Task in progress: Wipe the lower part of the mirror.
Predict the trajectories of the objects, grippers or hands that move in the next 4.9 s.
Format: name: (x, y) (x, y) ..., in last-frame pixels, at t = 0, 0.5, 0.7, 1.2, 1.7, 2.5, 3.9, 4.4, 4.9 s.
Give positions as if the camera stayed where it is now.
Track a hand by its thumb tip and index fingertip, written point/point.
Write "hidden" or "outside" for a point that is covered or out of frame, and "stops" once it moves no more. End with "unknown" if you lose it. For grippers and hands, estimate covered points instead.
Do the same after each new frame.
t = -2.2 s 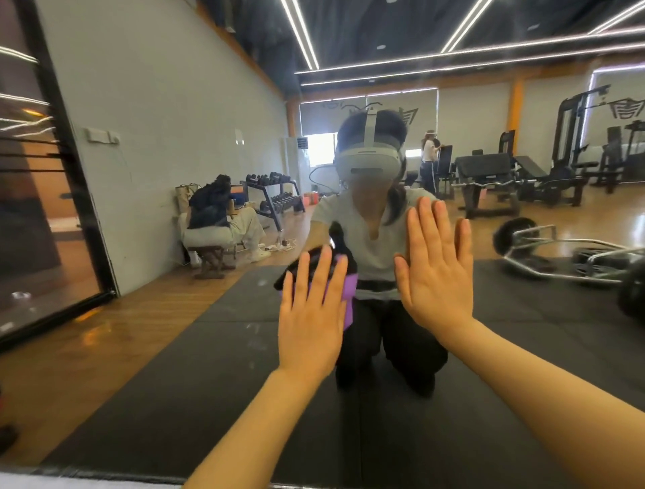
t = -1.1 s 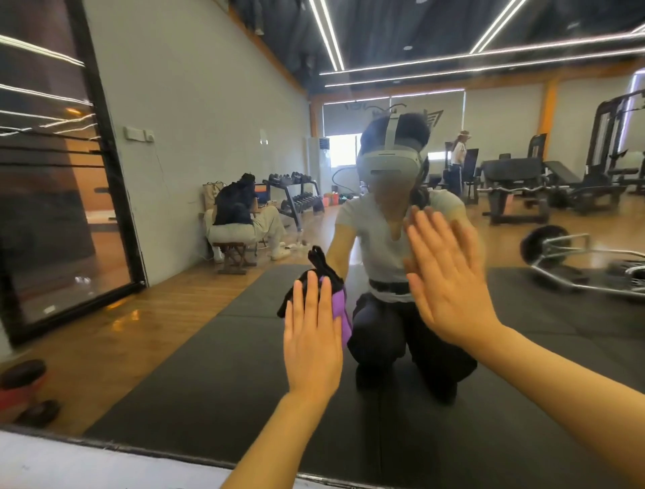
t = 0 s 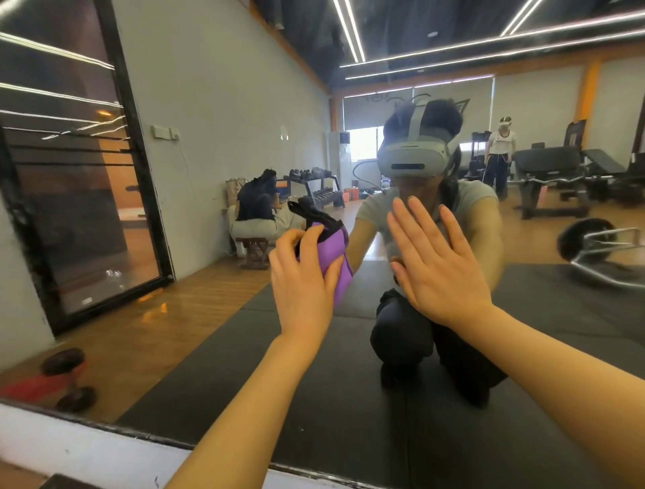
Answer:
purple and black cleaning cloth: (324, 252) (302, 219) (305, 222) (321, 253) (323, 253) (321, 230) (335, 246) (334, 248) (281, 171)
left hand: (334, 261)/(316, 228) (312, 231)/(302, 206) (332, 221)/(311, 210) (333, 262)/(329, 255) (335, 265)/(333, 257) (331, 244)/(327, 217) (346, 262)/(344, 224) (341, 274)/(340, 221) (295, 181)/(293, 143)

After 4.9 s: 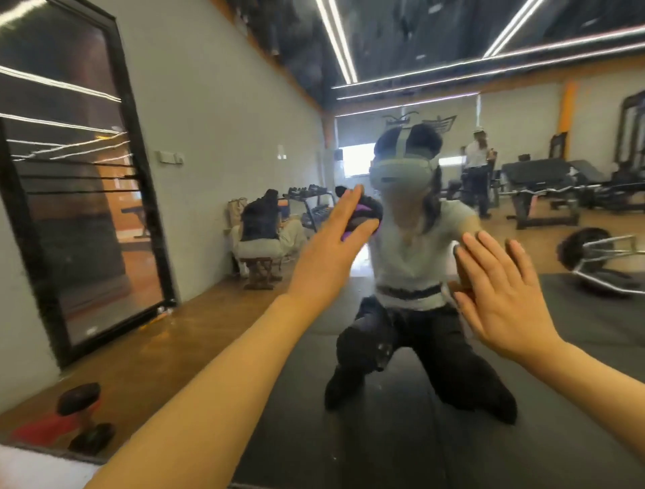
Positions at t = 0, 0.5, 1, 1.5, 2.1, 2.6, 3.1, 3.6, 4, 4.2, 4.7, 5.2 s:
purple and black cleaning cloth: (358, 212) (361, 195) (394, 267) (392, 245) (385, 270) (362, 239) (389, 292) (327, 231) (256, 223) (235, 213) (246, 232) (202, 251)
left hand: (373, 221)/(368, 185) (369, 212)/(376, 172) (374, 285)/(399, 271) (378, 266)/(401, 245) (368, 291)/(392, 278) (342, 261)/(368, 240) (373, 315)/(399, 296) (301, 251)/(330, 222) (252, 254)/(264, 219) (242, 242)/(244, 202) (241, 257)/(251, 223) (213, 262)/(196, 227)
right hand: (457, 284)/(463, 241) (432, 282)/(451, 241) (445, 280)/(451, 241) (444, 281)/(451, 242) (443, 284)/(452, 245) (441, 285)/(452, 245) (443, 285)/(453, 245) (438, 286)/(452, 246) (344, 259)/(347, 219) (318, 253)/(316, 220) stops

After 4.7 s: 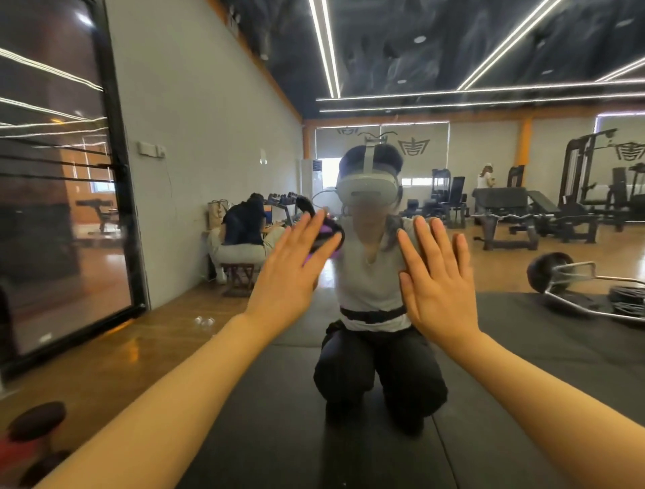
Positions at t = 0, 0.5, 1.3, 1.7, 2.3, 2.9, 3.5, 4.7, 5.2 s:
purple and black cleaning cloth: (319, 235) (265, 254) (257, 249) (233, 261) (203, 251) (201, 254) (200, 260) (185, 272) (181, 301)
left hand: (307, 262)/(331, 226) (275, 267)/(259, 225) (274, 266)/(263, 226) (238, 281)/(232, 236) (217, 271)/(203, 225) (209, 276)/(198, 221) (201, 291)/(205, 230) (183, 297)/(186, 260) (184, 320)/(192, 289)
right hand: (404, 267)/(407, 226) (403, 266)/(407, 226) (403, 264)/(407, 225) (371, 262)/(375, 221) (297, 273)/(300, 232) (296, 272)/(298, 229) (296, 272)/(299, 228) (245, 313)/(248, 276) (246, 315)/(246, 278)

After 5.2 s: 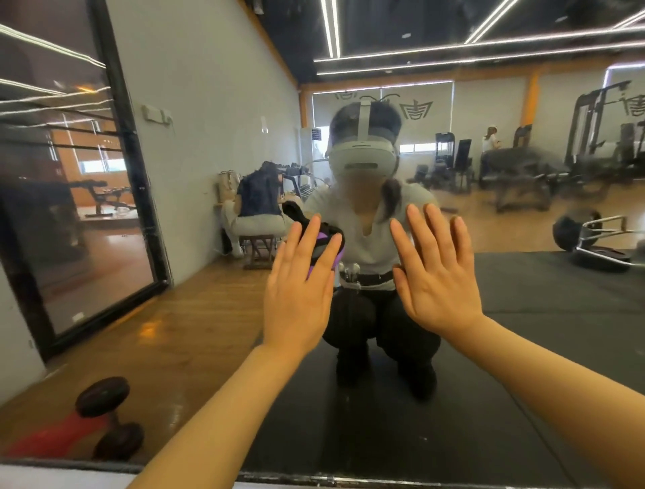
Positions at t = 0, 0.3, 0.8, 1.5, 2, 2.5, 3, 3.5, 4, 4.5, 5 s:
purple and black cleaning cloth: (321, 245) (330, 290) (332, 284) (315, 250) (351, 278) (331, 229) (333, 181) (265, 174) (144, 194) (223, 222) (223, 270)
left hand: (327, 267)/(331, 231) (333, 318)/(340, 272) (332, 313)/(344, 267) (323, 280)/(321, 229) (341, 311)/(374, 270) (346, 263)/(344, 210) (340, 218)/(351, 166) (275, 201)/(267, 146) (164, 206)/(142, 160) (234, 247)/(229, 200) (246, 287)/(232, 248)
right hand: (395, 259)/(399, 214) (395, 258)/(399, 214) (396, 258)/(399, 214) (396, 258)/(398, 213) (396, 257)/(399, 214) (397, 259)/(399, 215) (396, 259)/(397, 217) (397, 258)/(398, 216) (291, 222)/(283, 171) (278, 217)/(273, 169) (275, 217)/(270, 170)

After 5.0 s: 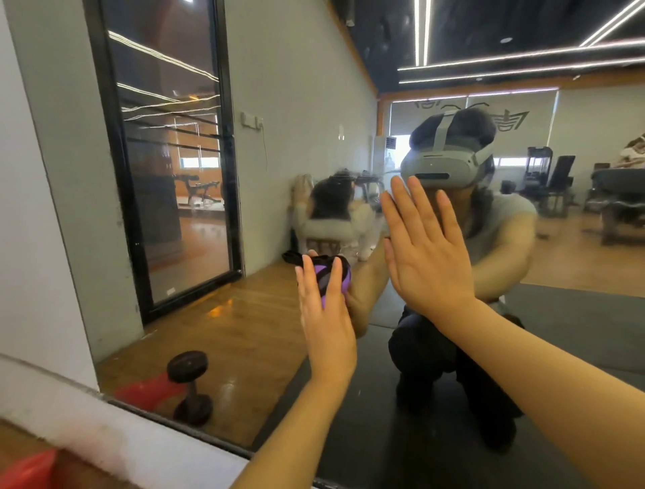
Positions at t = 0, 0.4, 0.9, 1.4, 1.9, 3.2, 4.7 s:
purple and black cleaning cloth: (326, 276) (317, 272) (265, 291) (261, 245) (226, 164) (209, 183) (264, 223)
left hand: (344, 296)/(337, 256) (324, 296)/(326, 250) (276, 314)/(276, 269) (255, 280)/(270, 237) (225, 191)/(234, 160) (223, 196)/(227, 165) (282, 251)/(307, 229)
right hand: (387, 231)/(390, 184) (381, 234)/(390, 183) (373, 241)/(389, 184) (357, 235)/(381, 188) (300, 230)/(328, 191) (304, 230)/(330, 192) (333, 232)/(345, 194)

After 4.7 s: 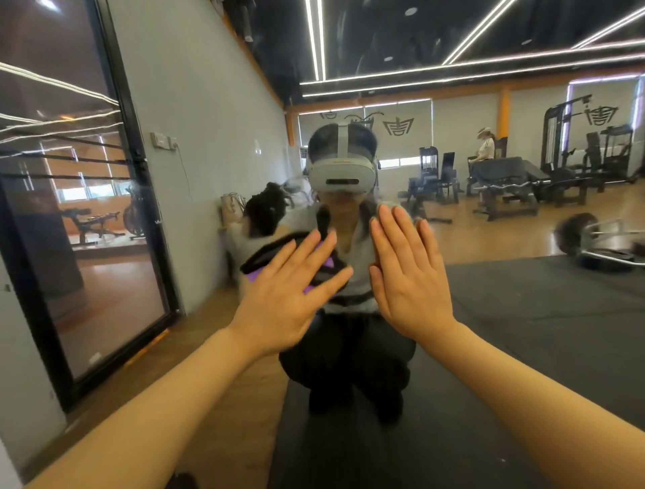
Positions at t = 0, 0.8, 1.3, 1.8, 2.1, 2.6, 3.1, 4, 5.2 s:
purple and black cleaning cloth: (290, 260) (202, 286) (156, 283) (134, 223) (154, 291) (93, 198) (82, 238) (140, 281) (84, 231)
left hand: (314, 288)/(348, 259) (224, 301)/(227, 258) (184, 305)/(171, 247) (158, 240)/(155, 199) (177, 310)/(173, 268) (112, 204)/(91, 168) (98, 240)/(78, 204) (160, 282)/(140, 243) (106, 260)/(107, 224)
right hand: (374, 257)/(381, 215) (372, 257)/(381, 213) (273, 268)/(274, 216) (222, 256)/(221, 207) (221, 256)/(222, 208) (219, 257)/(221, 207) (217, 255)/(222, 206) (213, 261)/(216, 205) (161, 283)/(173, 242)

